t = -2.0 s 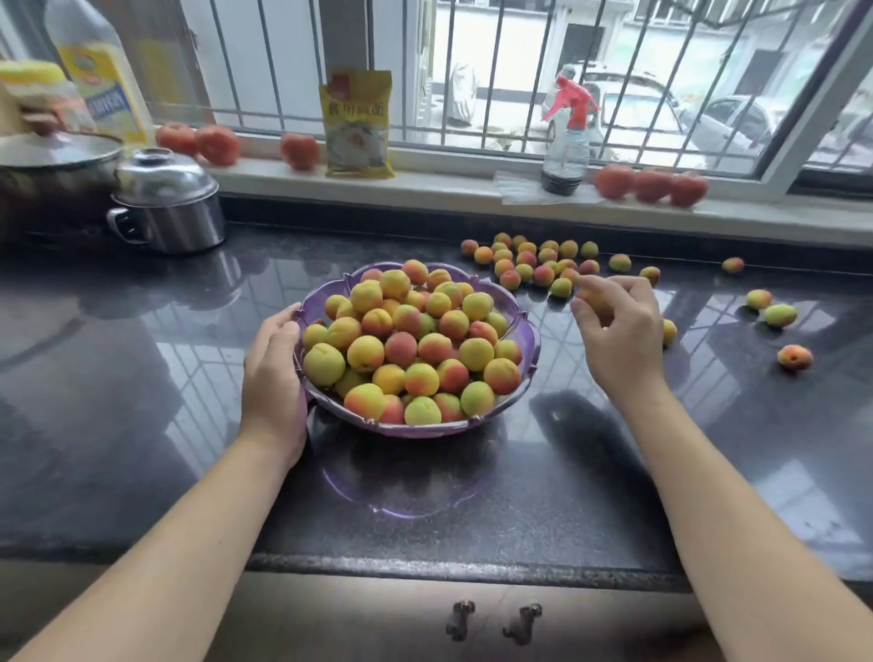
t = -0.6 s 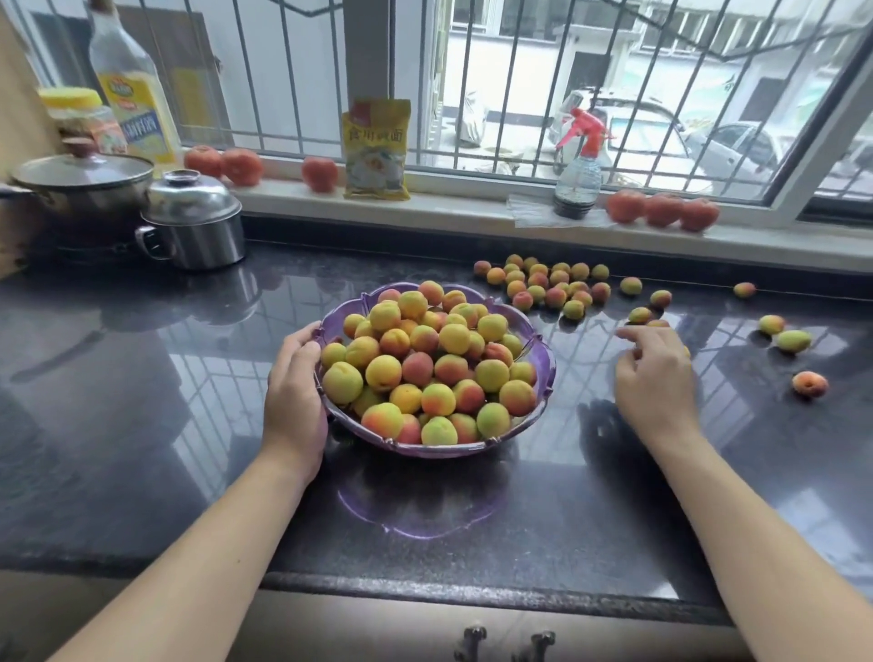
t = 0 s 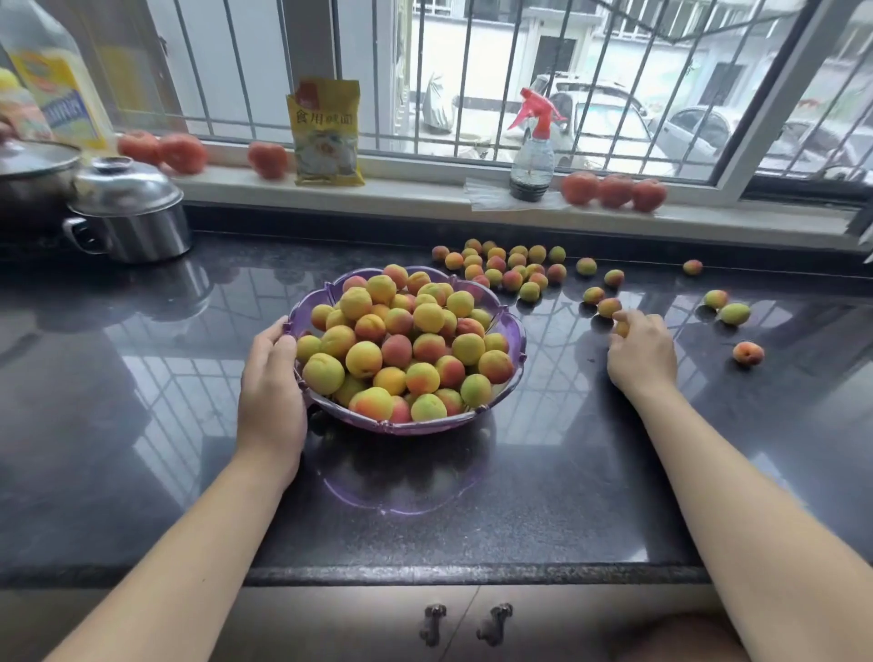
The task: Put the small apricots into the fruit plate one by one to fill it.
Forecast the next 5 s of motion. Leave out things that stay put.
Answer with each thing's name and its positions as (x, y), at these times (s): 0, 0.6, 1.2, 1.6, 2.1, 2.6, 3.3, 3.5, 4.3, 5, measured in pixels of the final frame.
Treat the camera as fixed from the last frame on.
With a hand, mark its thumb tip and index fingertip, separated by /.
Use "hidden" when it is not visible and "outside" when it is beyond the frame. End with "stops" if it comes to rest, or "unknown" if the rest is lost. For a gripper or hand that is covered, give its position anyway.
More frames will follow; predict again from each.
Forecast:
yellow apricot: (622, 328) (590, 333) (519, 306) (356, 363) (349, 390) (283, 358) stops
orange-pink apricot: (747, 354) (747, 354) (747, 354) (747, 354) (747, 354) (747, 354) (749, 349) (749, 348) (556, 349) (513, 373)
left hand: (287, 339)/(297, 319) (290, 338)/(299, 318) (289, 336)/(298, 317) (285, 332)/(295, 316) (282, 333)/(292, 316) (365, 333)/(372, 317) (438, 337)/(431, 321) stops
right hand: (617, 338)/(618, 321) (578, 331)/(582, 324) (509, 308)/(513, 276) (337, 366)/(311, 353) (337, 373)/(323, 372) (673, 380)/(654, 373) (751, 346)/(748, 340) (745, 349)/(749, 340) (566, 361)/(551, 331) (538, 364)/(523, 350)

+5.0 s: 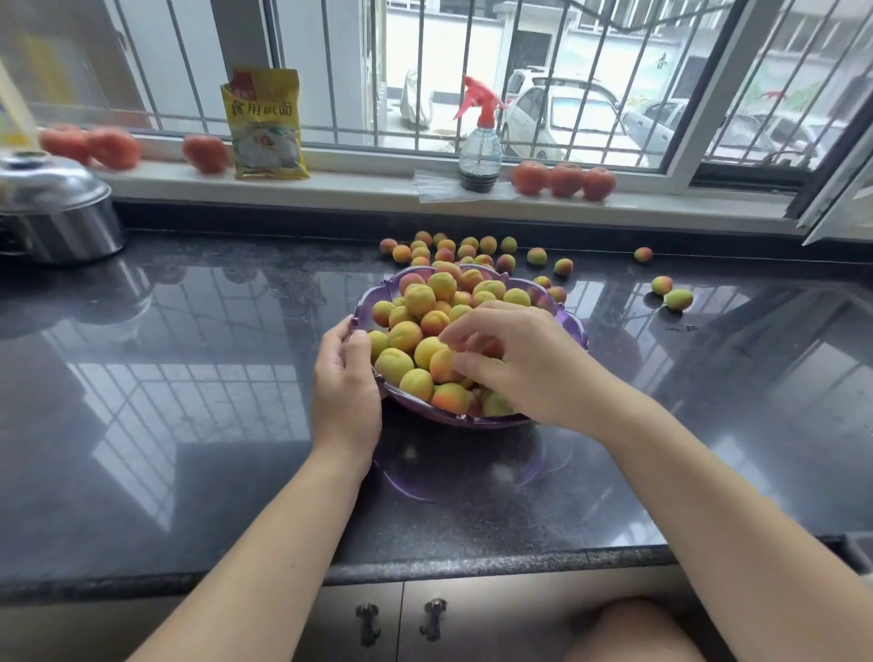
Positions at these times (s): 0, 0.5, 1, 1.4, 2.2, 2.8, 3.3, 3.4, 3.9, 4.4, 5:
purple fruit plate: (467, 348) (466, 347) (262, 313) (250, 309) (258, 311) stops
orange-pink apricot: (446, 364) (233, 334) stops
yellow and red apricot: hidden hidden hidden hidden (295, 222) (255, 311) stops
yellow-orange apricot: hidden hidden (428, 272) (428, 272) (428, 272) (428, 272) (428, 272) (428, 272) (425, 271) (401, 214) (322, 261)
left hand: (358, 324)/(359, 312) (363, 306)/(404, 308) (175, 277)/(225, 269) (156, 275)/(197, 255) (158, 275)/(190, 254) stops
right hand: (455, 354)/(439, 340) (582, 289)/(538, 299) (386, 263)/(359, 272) (418, 264)/(437, 263) (291, 234)/(267, 210) (242, 310)/(222, 300) (429, 244)/(424, 239) (421, 269)/(427, 257) (406, 270)/(417, 262) (383, 215)/(379, 195) (303, 259)/(291, 243)

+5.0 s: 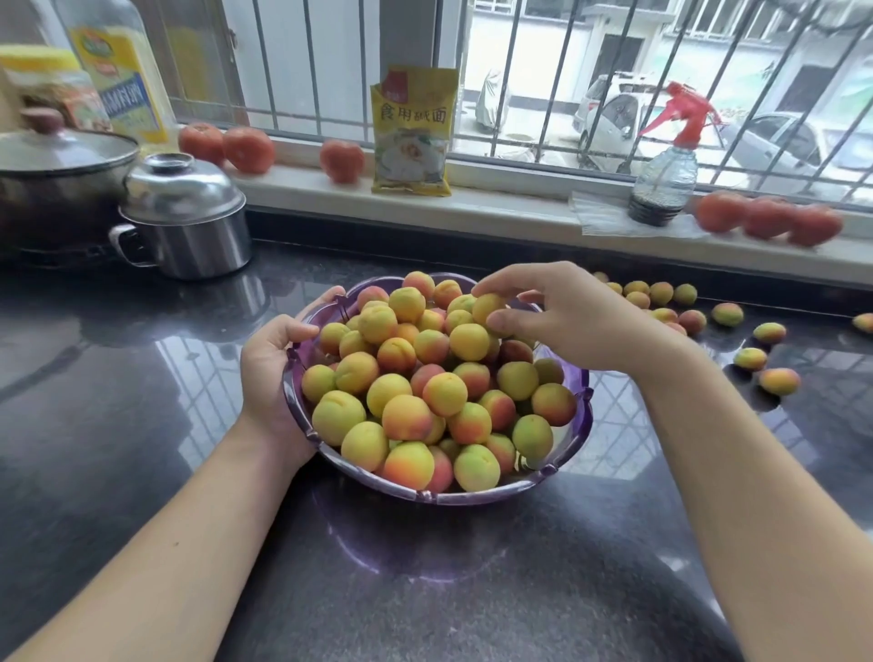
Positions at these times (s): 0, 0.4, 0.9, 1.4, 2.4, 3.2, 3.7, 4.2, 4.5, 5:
yellow blushed apricot: (580, 307) (579, 308) (577, 308) (576, 309) (418, 310) stops
bright orange apricot: (558, 297) (558, 297) (558, 297) (558, 297) (558, 297) (558, 297) (555, 297) (585, 278) (539, 376) (512, 446)
right hand: (490, 318)/(471, 292) (506, 283)/(493, 261) (578, 308)/(580, 286) (567, 316)/(579, 295) (406, 309)/(406, 282) (584, 310)/(579, 292) (549, 296)/(561, 293) (577, 281)/(580, 270) (537, 387)/(525, 359) (503, 445)/(500, 434)

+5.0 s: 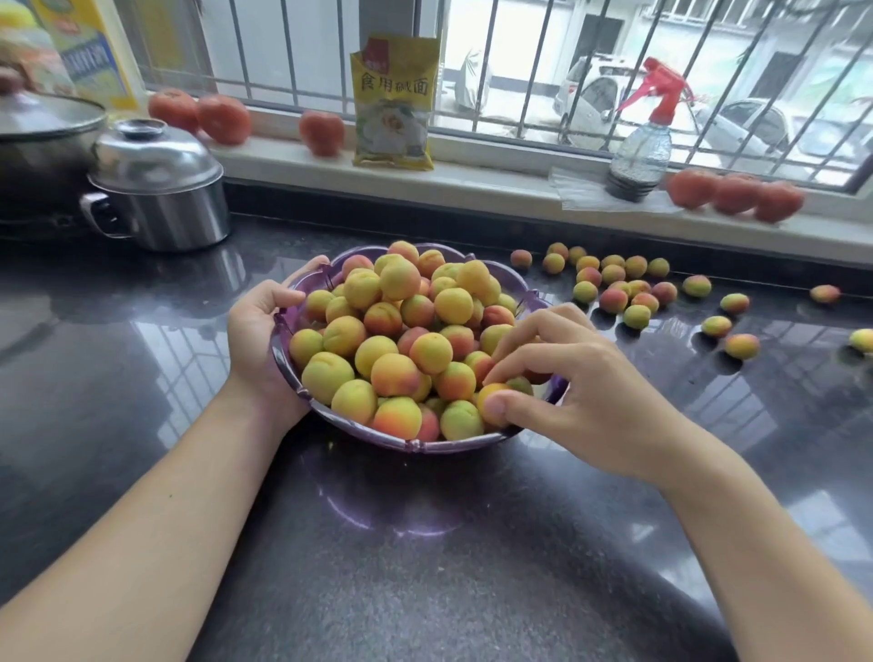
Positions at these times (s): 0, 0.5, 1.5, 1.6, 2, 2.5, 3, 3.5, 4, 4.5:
green-orange apricot: (636, 317) (636, 317) (647, 303) (638, 288) (529, 322) (496, 365) stops
green apricot: (585, 292) (585, 292) (585, 292) (585, 292) (585, 292) (585, 292) (585, 292) (582, 291) (581, 287) (552, 227)
right hand: (486, 398)/(484, 392) (664, 337)/(662, 316) (646, 304)/(646, 285) (627, 299)/(634, 273) (525, 329)/(521, 304) (492, 365)/(481, 347) (624, 297)/(607, 293) (582, 300)/(585, 283) (579, 288)/(588, 275) (543, 241)/(536, 214)

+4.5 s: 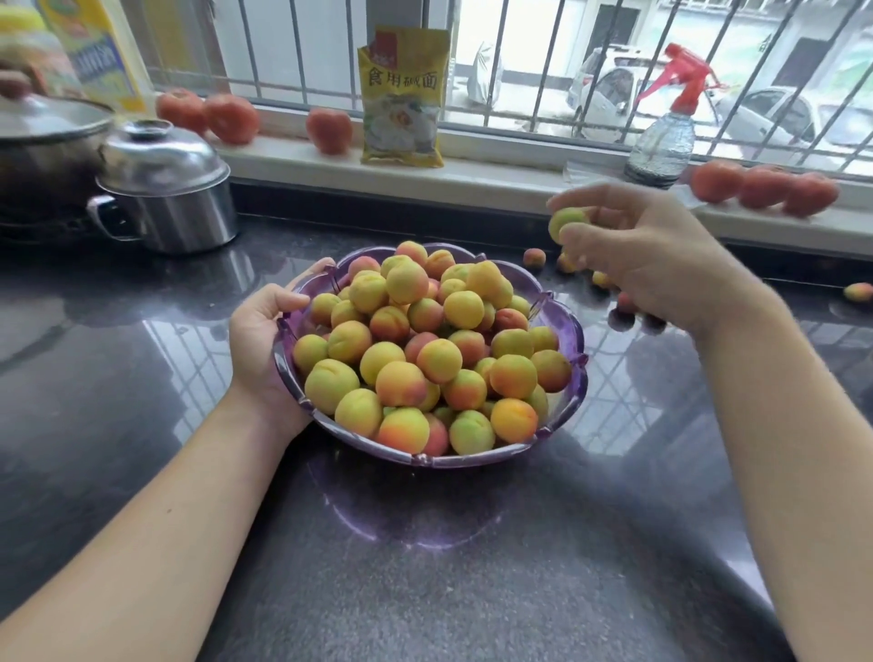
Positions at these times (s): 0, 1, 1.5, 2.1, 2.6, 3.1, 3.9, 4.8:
green apricot: (567, 225) (475, 346) stops
red apricot: (628, 303) (628, 303) (628, 303) (627, 296) (620, 304) (554, 306) (451, 426) (455, 427)
right hand: (558, 239)/(551, 211) (463, 348)/(458, 330) (671, 324)/(661, 307) (622, 297)/(639, 292) (603, 309)/(620, 289) (543, 325)/(518, 275) (442, 444)/(422, 396) (628, 305)/(623, 273)

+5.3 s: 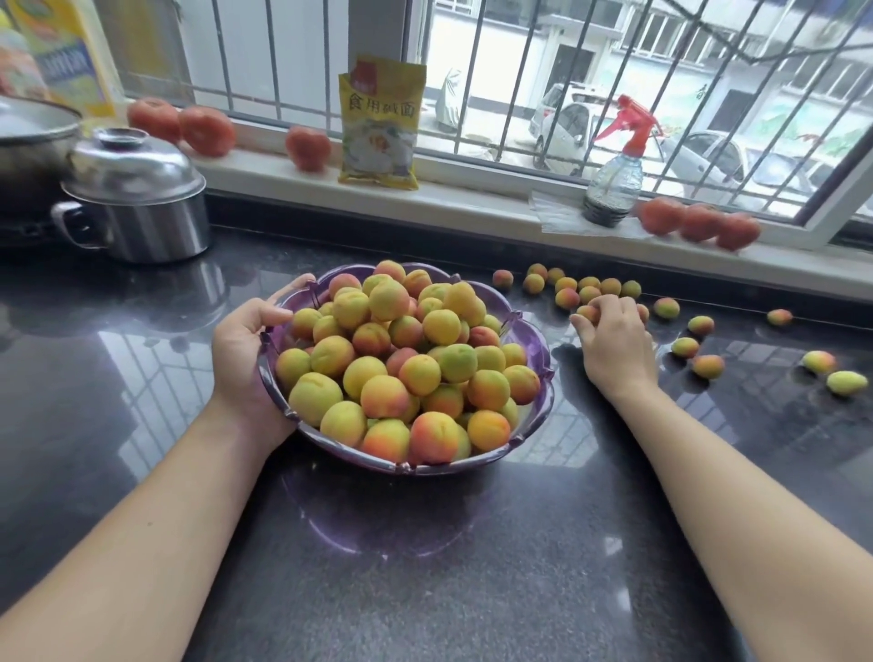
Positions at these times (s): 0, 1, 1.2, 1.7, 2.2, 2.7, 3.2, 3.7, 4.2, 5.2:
pink-green apricot: (587, 315) (429, 325) (424, 338) stops
yellow-pink apricot: (611, 325) (611, 325) (611, 325) (611, 325) (612, 320) (596, 320) (452, 286) (384, 342) stops
right hand: (577, 316)/(591, 314) (412, 327)/(404, 308) (423, 317)/(410, 319) (617, 342)/(614, 329) (600, 317)/(629, 317) (595, 318)/(585, 302) (467, 292)/(432, 257) (373, 338)/(357, 327) (540, 266)/(523, 262) (514, 302)/(511, 294)

